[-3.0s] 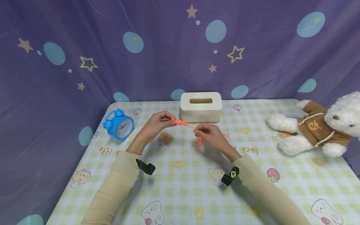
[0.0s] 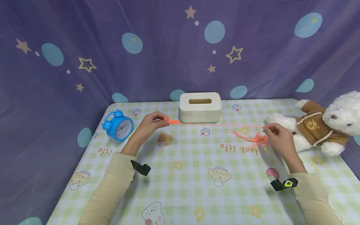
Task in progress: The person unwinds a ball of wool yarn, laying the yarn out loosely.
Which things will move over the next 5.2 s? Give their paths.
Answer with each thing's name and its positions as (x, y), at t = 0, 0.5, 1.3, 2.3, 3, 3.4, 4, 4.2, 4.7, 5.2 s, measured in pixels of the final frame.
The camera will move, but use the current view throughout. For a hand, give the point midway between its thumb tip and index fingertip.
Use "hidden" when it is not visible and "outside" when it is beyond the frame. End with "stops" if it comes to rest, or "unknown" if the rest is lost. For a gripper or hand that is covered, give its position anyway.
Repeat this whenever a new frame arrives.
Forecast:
orange wool yarn: (173, 122) (178, 124) (180, 125) (179, 125) (177, 124) (176, 124) (174, 124) (173, 123) (174, 123) (178, 125)
left hand: (165, 121) (170, 123) (172, 124) (172, 124) (170, 123) (168, 124) (167, 123) (166, 123) (166, 123) (170, 124)
right hand: (260, 128) (243, 133) (212, 127) (203, 126) (229, 123) (240, 122) (254, 121) (258, 122) (256, 129) (242, 135)

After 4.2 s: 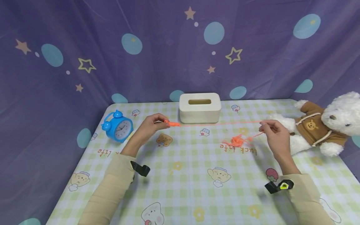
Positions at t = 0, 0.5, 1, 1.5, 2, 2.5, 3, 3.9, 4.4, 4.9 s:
orange wool yarn: (173, 124) (173, 124) (178, 125) (179, 126) (182, 127) (181, 126) (179, 126) (177, 125) stops
left hand: (166, 123) (165, 124) (170, 125) (171, 125) (173, 126) (173, 126) (171, 125) (169, 124) stops
right hand: (257, 122) (256, 129) (241, 135) (227, 130) (193, 131) (193, 133) (209, 131) (236, 128) (248, 130) (251, 133)

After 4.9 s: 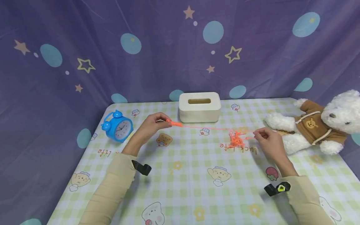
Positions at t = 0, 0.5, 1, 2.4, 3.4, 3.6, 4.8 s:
right hand: (250, 132) (246, 137) (241, 135) (197, 129) (230, 122) (235, 122) (257, 126)

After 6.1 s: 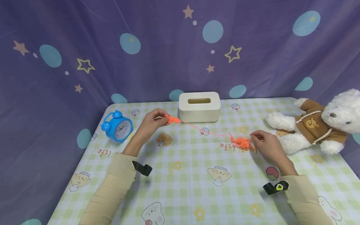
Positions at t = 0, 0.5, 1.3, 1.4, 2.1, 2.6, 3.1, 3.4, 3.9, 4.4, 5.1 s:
orange wool yarn: (174, 120) (179, 121) (182, 125) (183, 125) (181, 124) (178, 120) (178, 118) (175, 117) (165, 113) (168, 111) (177, 116)
left hand: (165, 117) (172, 119) (176, 123) (176, 124) (174, 123) (170, 118) (167, 117) (163, 116) (154, 111) (157, 108) (167, 111)
right hand: (247, 135) (227, 124) (201, 125) (205, 121) (224, 117) (235, 118) (252, 115) (260, 115) (273, 115) (257, 126) (236, 129)

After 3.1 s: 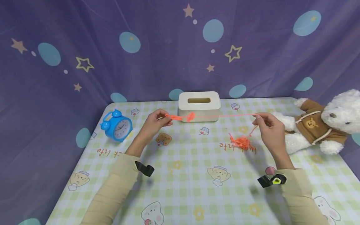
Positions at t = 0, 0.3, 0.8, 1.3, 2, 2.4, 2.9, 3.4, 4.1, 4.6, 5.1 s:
orange wool yarn: (178, 117) (174, 116) (165, 112) (167, 110) (177, 115) (180, 119) (184, 121) (182, 121) (183, 123) (171, 115) (169, 115)
left hand: (166, 117) (163, 115) (154, 111) (157, 108) (167, 110) (170, 115) (174, 113) (174, 117) (177, 120) (165, 109) (163, 107)
right hand: (252, 115) (260, 115) (273, 115) (257, 126) (236, 129) (202, 127) (188, 133) (197, 125) (200, 124) (206, 127) (217, 124)

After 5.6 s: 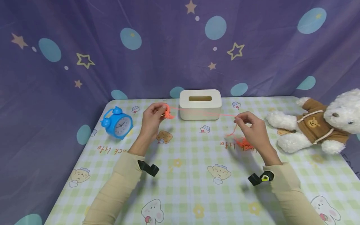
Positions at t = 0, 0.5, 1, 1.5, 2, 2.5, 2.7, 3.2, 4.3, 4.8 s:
orange wool yarn: (168, 112) (165, 111) (164, 107) (162, 108) (161, 108) (167, 109) (169, 109) (172, 110) (167, 109) (164, 107)
left hand: (162, 105) (158, 104) (154, 103) (152, 102) (150, 101) (156, 101) (158, 101) (163, 102) (158, 102) (155, 101)
right hand: (232, 118) (245, 119) (257, 118) (262, 119) (260, 127) (250, 129) (238, 123) (191, 119) (219, 116) (241, 113)

